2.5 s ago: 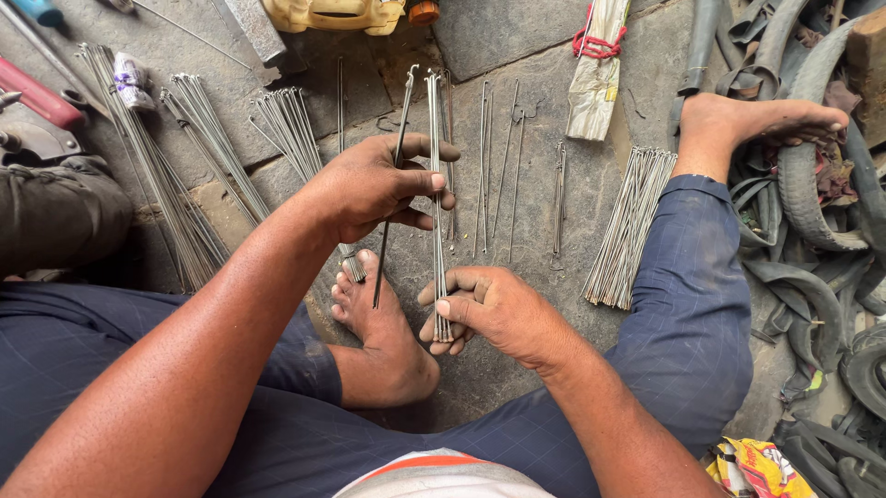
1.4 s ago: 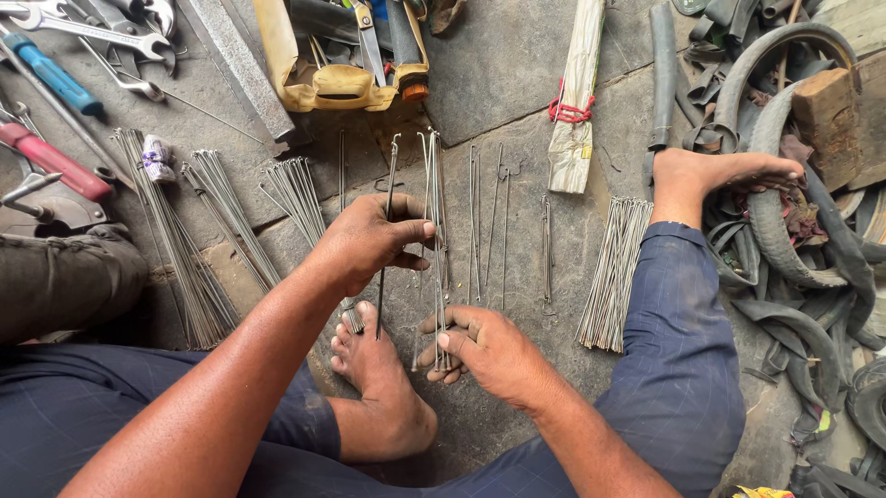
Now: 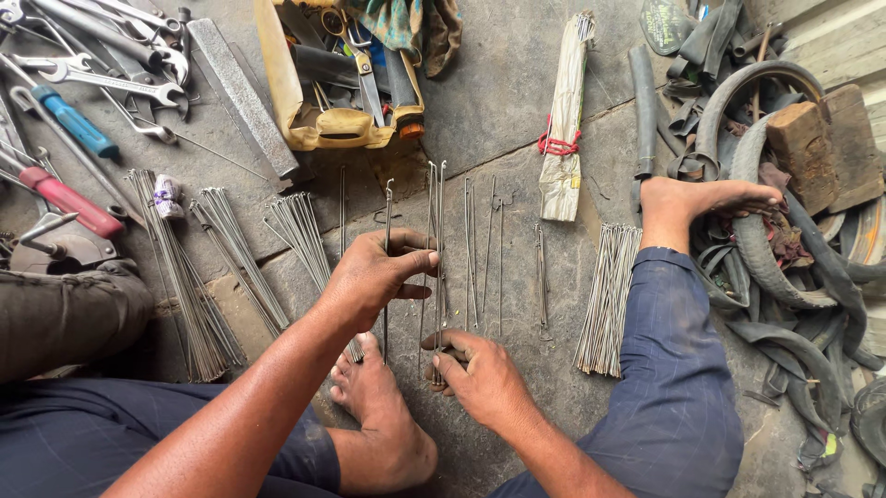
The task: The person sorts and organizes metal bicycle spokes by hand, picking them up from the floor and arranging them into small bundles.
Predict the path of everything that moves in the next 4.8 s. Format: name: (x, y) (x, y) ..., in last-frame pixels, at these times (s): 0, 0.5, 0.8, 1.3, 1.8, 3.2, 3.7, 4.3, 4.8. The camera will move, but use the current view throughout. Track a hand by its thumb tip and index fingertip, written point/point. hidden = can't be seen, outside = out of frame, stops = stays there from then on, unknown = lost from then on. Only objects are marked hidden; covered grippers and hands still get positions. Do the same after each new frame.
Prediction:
dark thick hooked spoke: (386, 270) (386, 268) (384, 268) (381, 270) (375, 274) (380, 283) (380, 283) (381, 276) (400, 284)
left hand: (434, 257)/(436, 252) (429, 250)/(427, 249) (427, 248)/(423, 249) (425, 250)/(420, 253) (418, 250)/(412, 252) (422, 252)/(422, 252) (423, 253)/(421, 253) (426, 250)/(422, 246) (451, 276)/(454, 266)

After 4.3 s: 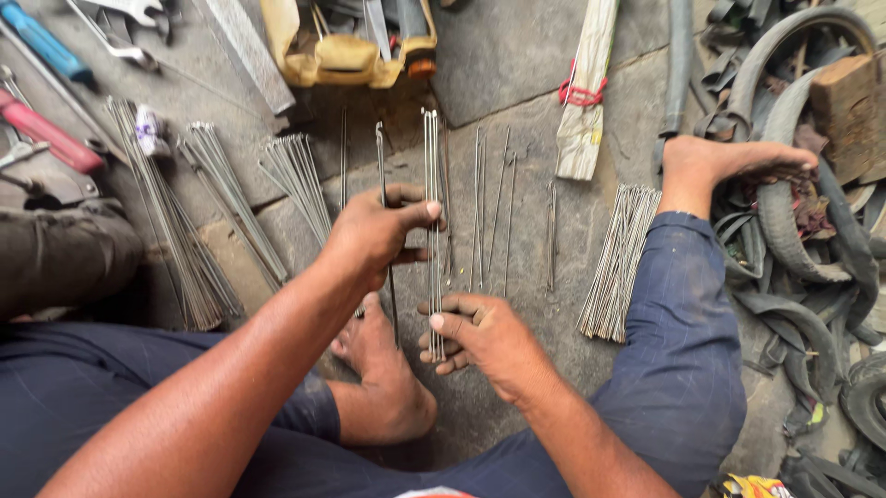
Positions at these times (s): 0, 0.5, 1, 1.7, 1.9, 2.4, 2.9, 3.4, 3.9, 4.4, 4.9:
small bundle of silver spokes: (435, 235) (457, 238) (448, 242) (403, 250) (405, 252) (426, 251) (429, 257) (433, 256) (436, 251) (438, 261) (440, 262)
dark thick hooked spoke: (386, 232) (407, 242) (403, 244) (365, 250) (367, 251) (383, 252) (388, 256) (390, 253) (391, 250) (395, 255) (397, 257)
thin metal spoke: (509, 224) (509, 224) (509, 224) (507, 230) (504, 237) (447, 251) (438, 263) hidden hidden hidden hidden
left hand: (436, 207)/(431, 202) (462, 236)/(466, 226) (454, 223)/(452, 217) (410, 227)/(406, 226) (412, 229)/(408, 228) (427, 224)/(425, 222) (431, 226)/(426, 225) (432, 225)/(428, 222) (437, 224)/(434, 223) stops
right hand: (436, 317)/(422, 314) (441, 312)/(428, 310) (436, 308)/(424, 303) (499, 245)/(505, 251) (497, 243)/(502, 246) (446, 266)/(444, 255) (438, 278)/(434, 262) (441, 278)/(437, 261) stops

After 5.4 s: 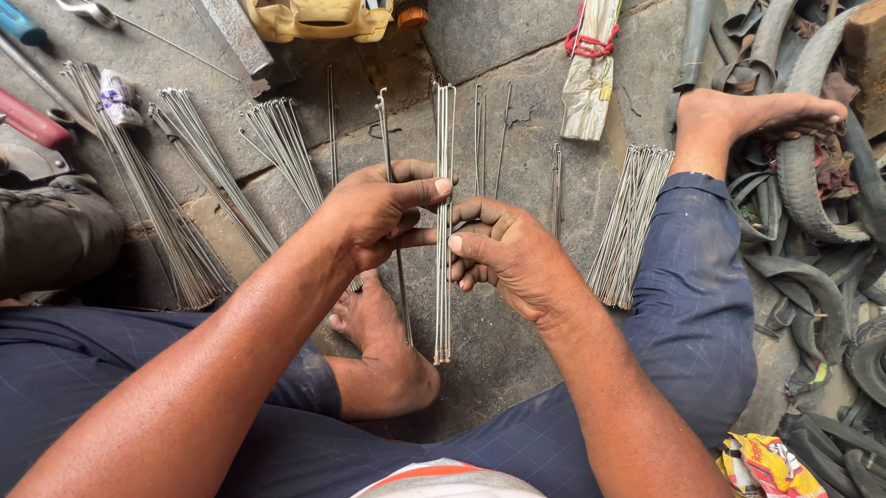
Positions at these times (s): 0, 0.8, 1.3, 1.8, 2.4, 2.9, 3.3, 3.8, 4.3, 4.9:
small bundle of silver spokes: (443, 224) (442, 222) (442, 272) (496, 372) (433, 258) (434, 197) stops
dark thick hooked spoke: (395, 217) (396, 211) hidden hidden (392, 252) (390, 188) stops
thin metal spoke: (485, 149) (485, 149) (485, 149) (485, 149) (485, 149) (521, 140) (520, 157) (664, 64) hidden hidden
thin metal spoke: hidden hidden hidden hidden (511, 215) (518, 141) stops
left hand: (440, 179)/(440, 180) (449, 188)/(445, 190) (433, 246)/(434, 246) (487, 407)/(482, 401) (438, 224)/(436, 225) (441, 162)/(436, 167) stops
right hand: (453, 239)/(445, 220) (471, 232)/(460, 218) (513, 270)/(528, 266) (485, 370)/(493, 373) (505, 247)/(504, 248) (501, 199)/(509, 205) (496, 202)/(502, 200) (601, 126)/(591, 119) (536, 134)/(545, 138) (515, 159)/(519, 166)

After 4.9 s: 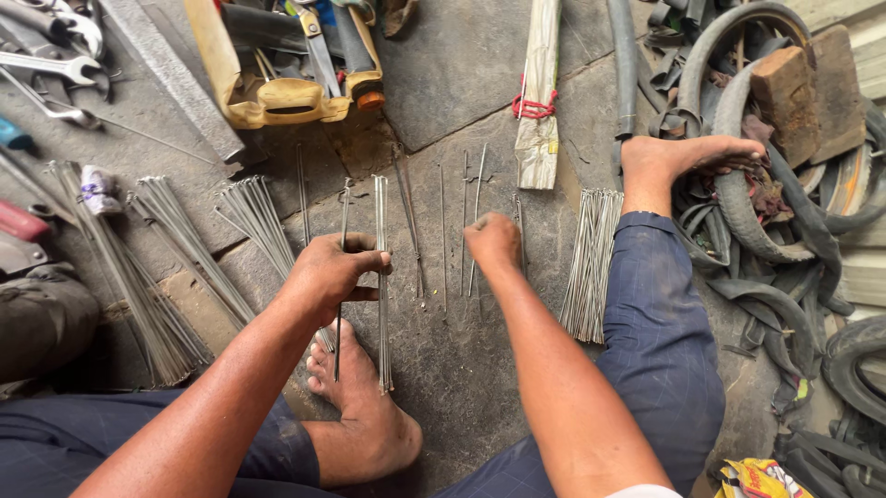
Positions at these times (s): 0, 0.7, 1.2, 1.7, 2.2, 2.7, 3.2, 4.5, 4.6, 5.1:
small bundle of silver spokes: (383, 284) (381, 284) (386, 281) (392, 280) (393, 277) (345, 244) (365, 258) (391, 286) stops
dark thick hooked spoke: (342, 281) (340, 279) (344, 279) (348, 281) (347, 278) (309, 243) (330, 254) (347, 284) stops
thin metal spoke: hidden hidden (418, 302) (398, 285) (400, 280) (448, 235) (411, 246) (405, 286) (407, 283) hidden
thin metal spoke: (464, 221) (494, 250) (490, 235) stops
left hand: (387, 254)/(386, 255) (386, 255)/(385, 256) (386, 248)/(384, 250) (390, 249)/(386, 249) (391, 249)/(392, 250) (350, 225)/(350, 229) (372, 241)/(373, 243) (390, 251)/(388, 253) (393, 252)/(391, 253) (399, 255)/(396, 264)
right hand: (469, 230)/(474, 236) (481, 219)/(485, 216) (417, 294)/(410, 278) (399, 294)/(396, 282) (399, 285)/(398, 284) (427, 243)/(427, 235) (405, 250)/(400, 245) (402, 291)/(395, 291) (402, 293)/(393, 290) (398, 294)/(387, 287)

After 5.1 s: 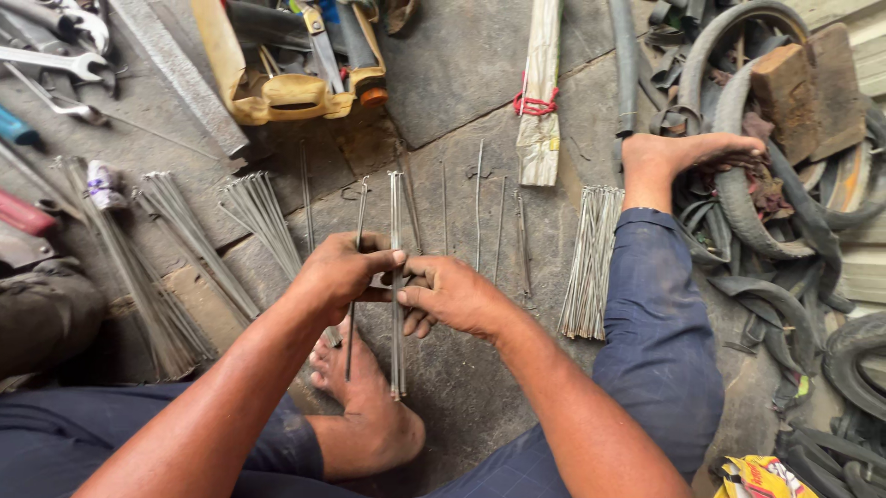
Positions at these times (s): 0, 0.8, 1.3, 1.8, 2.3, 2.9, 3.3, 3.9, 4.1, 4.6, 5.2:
small bundle of silver spokes: (397, 285) (379, 273) (385, 277) (394, 280) (396, 273) (397, 271) (399, 273) (367, 243) (351, 237) (365, 262) (390, 276)
dark thick hooked spoke: (356, 278) (339, 274) (345, 277) (353, 277) (351, 273) (353, 274) (354, 273) (331, 240) (313, 233) (325, 259) (352, 276)
thin metal spoke: (500, 235) (500, 235) (496, 247) (436, 254) (380, 282) (383, 281) (397, 269) (416, 254) (421, 249) (397, 250) (382, 326)
left hand: (402, 252)/(400, 262) (382, 249)/(384, 255) (389, 252)/(389, 260) (395, 245)/(393, 249) (393, 240)/(394, 245) (396, 242)/(397, 247) (399, 246)/(400, 249) (373, 230)/(372, 236) (355, 214)/(355, 221) (373, 232)/(372, 240) (394, 249)/(396, 251)
right hand: (402, 290)/(391, 284) (446, 277)/(455, 278) (491, 266)/(497, 273) (444, 249)/(442, 244) (408, 298)/(406, 290) (407, 289)/(406, 294) (407, 294)/(404, 290) (430, 264)/(428, 262) (415, 249)/(412, 243) (410, 244)/(409, 241) (408, 324)/(400, 326)

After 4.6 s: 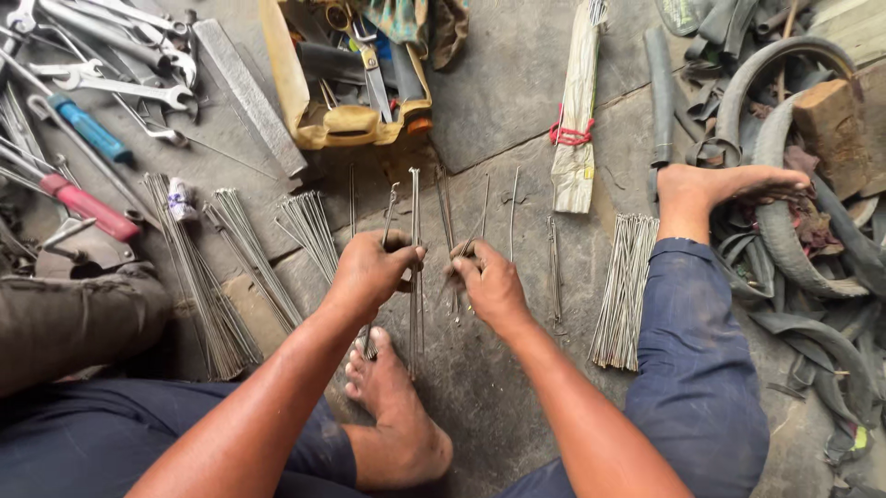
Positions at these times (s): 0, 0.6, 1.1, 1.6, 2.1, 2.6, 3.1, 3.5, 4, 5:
small bundle of silver spokes: (415, 273) (438, 288) (433, 300) (436, 303) (439, 297) (441, 300) (443, 301) (447, 282) (452, 292) (427, 293)
dark thick hooked spoke: (379, 267) (404, 285) (402, 293) (403, 297) (404, 297) (407, 299) (409, 300) (412, 270) (404, 273) (388, 277)
thin metal spoke: (462, 260) (455, 313) (456, 327) (454, 310) (453, 301) (451, 300) hidden hidden hidden hidden
thin metal spoke: (486, 212) (486, 212) (486, 212) (486, 212) (486, 212) (486, 212) (486, 212) (486, 212) (486, 212) (472, 244)
left hand: (424, 245)/(423, 253) (444, 262)/(446, 264) (443, 267)/(443, 271) (443, 268)/(444, 271) (442, 265)/(443, 268) (444, 266)/(444, 272) (451, 271)/(450, 277) (459, 271)/(456, 279) (443, 282)/(453, 270) (423, 248)/(430, 253)
right hand: (457, 259)/(456, 256) (453, 334)/(445, 336) (455, 338)/(446, 339) (450, 330)/(448, 334) (450, 324)/(447, 327) (449, 320)/(445, 324) (446, 322)/(440, 324) (435, 315)/(427, 316) (440, 278)/(436, 281) (471, 294)/(466, 278)

